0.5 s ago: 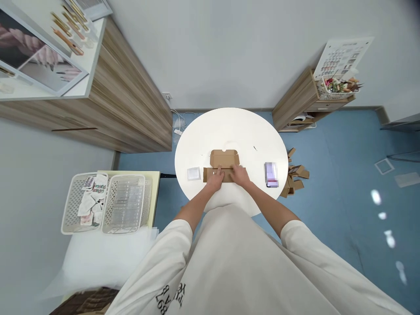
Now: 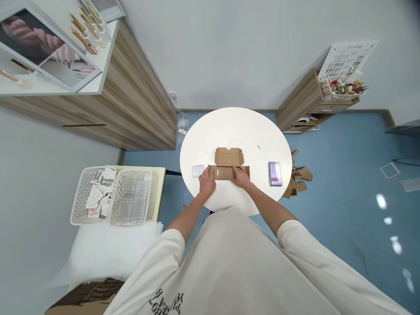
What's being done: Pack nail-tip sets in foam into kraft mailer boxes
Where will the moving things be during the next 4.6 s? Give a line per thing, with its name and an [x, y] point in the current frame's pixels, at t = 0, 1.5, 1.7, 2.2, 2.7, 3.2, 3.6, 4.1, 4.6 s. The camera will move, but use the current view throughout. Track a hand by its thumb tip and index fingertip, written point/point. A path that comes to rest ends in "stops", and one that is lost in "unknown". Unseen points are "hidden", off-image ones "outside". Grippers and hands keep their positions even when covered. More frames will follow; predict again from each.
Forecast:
left hand: [212, 181]/[213, 169] [219, 182]/[220, 179] [217, 182]/[219, 178] [217, 180]/[224, 168] stops
right hand: [232, 179]/[233, 165] [232, 181]/[234, 164] [232, 181]/[234, 164] [232, 180]/[234, 165] [243, 180]/[245, 168] [243, 178]/[248, 166] [242, 179]/[244, 167] [238, 179]/[237, 178] [236, 179]/[236, 177]

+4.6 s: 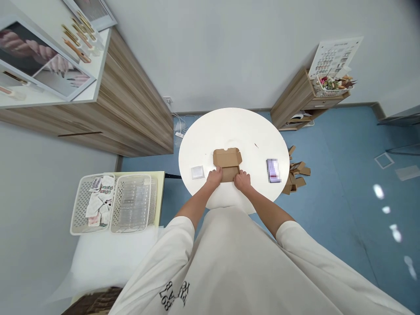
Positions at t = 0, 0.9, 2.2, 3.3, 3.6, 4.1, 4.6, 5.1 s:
kraft mailer box: [228, 164] [228, 166] [228, 166] [229, 165] [229, 165] [230, 167] [229, 165] [230, 173]
foam-wrapped nail-tip set: [197, 172] [197, 172] [216, 171] [230, 175] stops
left hand: [219, 183]/[223, 169] [221, 184]/[224, 169] [213, 173]/[211, 170] [218, 168]/[215, 162] [220, 165]/[217, 161] [221, 161]/[219, 165] [216, 156]/[217, 164] [218, 163]/[220, 167]
right hand: [235, 178]/[236, 176] [236, 181]/[234, 167] stops

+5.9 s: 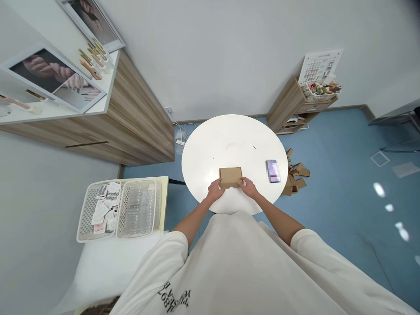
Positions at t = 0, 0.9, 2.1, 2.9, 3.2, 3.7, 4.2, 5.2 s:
kraft mailer box: [230, 177] [231, 172] [231, 172] [229, 177] [230, 183] [230, 183] [254, 177] [333, 182]
left hand: [223, 188]/[222, 179] [219, 173]/[220, 168] [220, 182]/[223, 169] [220, 182]/[220, 176] [219, 193]/[217, 184] [223, 191]/[219, 181] [247, 185]/[243, 174] [322, 191]/[319, 178]
right hand: [240, 183]/[240, 178] [244, 173]/[241, 167] [239, 181]/[240, 170] unknown

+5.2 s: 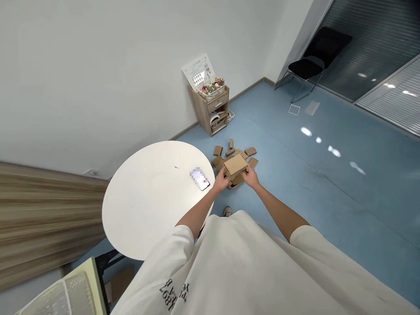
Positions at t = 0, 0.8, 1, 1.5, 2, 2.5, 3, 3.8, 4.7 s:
left hand: [231, 178]/[227, 167] [224, 185]/[223, 177] [221, 188]/[219, 179] [197, 203]/[193, 192] [154, 246]/[150, 235] [131, 272]/[125, 262] [115, 289]/[111, 282] outside/[52, 313] outside/[55, 314]

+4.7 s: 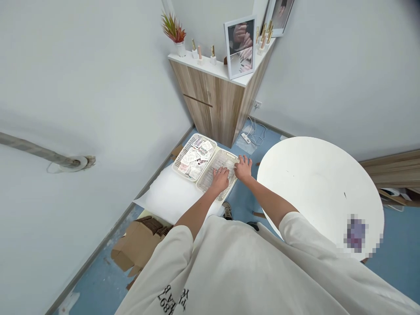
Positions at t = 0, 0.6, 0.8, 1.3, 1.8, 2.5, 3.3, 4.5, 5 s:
clear plastic hinged case: hidden [246, 168] [264, 176] [300, 209] [303, 211] [305, 211] [307, 209] stops
left hand: [226, 179]/[230, 172] [240, 172]/[242, 163] [258, 180]/[262, 172] [295, 212]/[296, 209] [302, 219]/[300, 210] [302, 219]/[302, 209] [304, 208]/[303, 204] stops
right hand: [236, 168]/[235, 168] [254, 171]/[253, 170] [274, 180]/[271, 179] [313, 215]/[308, 209] [314, 222]/[312, 212] [314, 223]/[311, 215] [318, 215]/[311, 212] stops

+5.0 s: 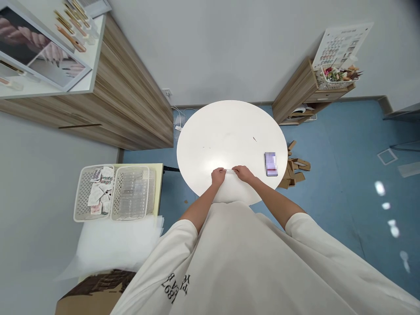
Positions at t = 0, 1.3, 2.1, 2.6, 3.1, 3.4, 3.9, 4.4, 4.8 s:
left hand: [225, 170]/[225, 169] [222, 183]/[222, 176] [219, 190]/[220, 183] [201, 194]/[201, 189] [139, 198]/[140, 191] [105, 195]/[104, 189] [106, 187]/[102, 182] [107, 188]/[100, 183] [102, 189]/[91, 183]
right hand: [236, 170]/[231, 171] [238, 178]/[234, 175] [238, 188]/[234, 180] [229, 192]/[225, 187] [172, 196]/[167, 193] [140, 197]/[137, 195] [130, 197]/[129, 194] stops

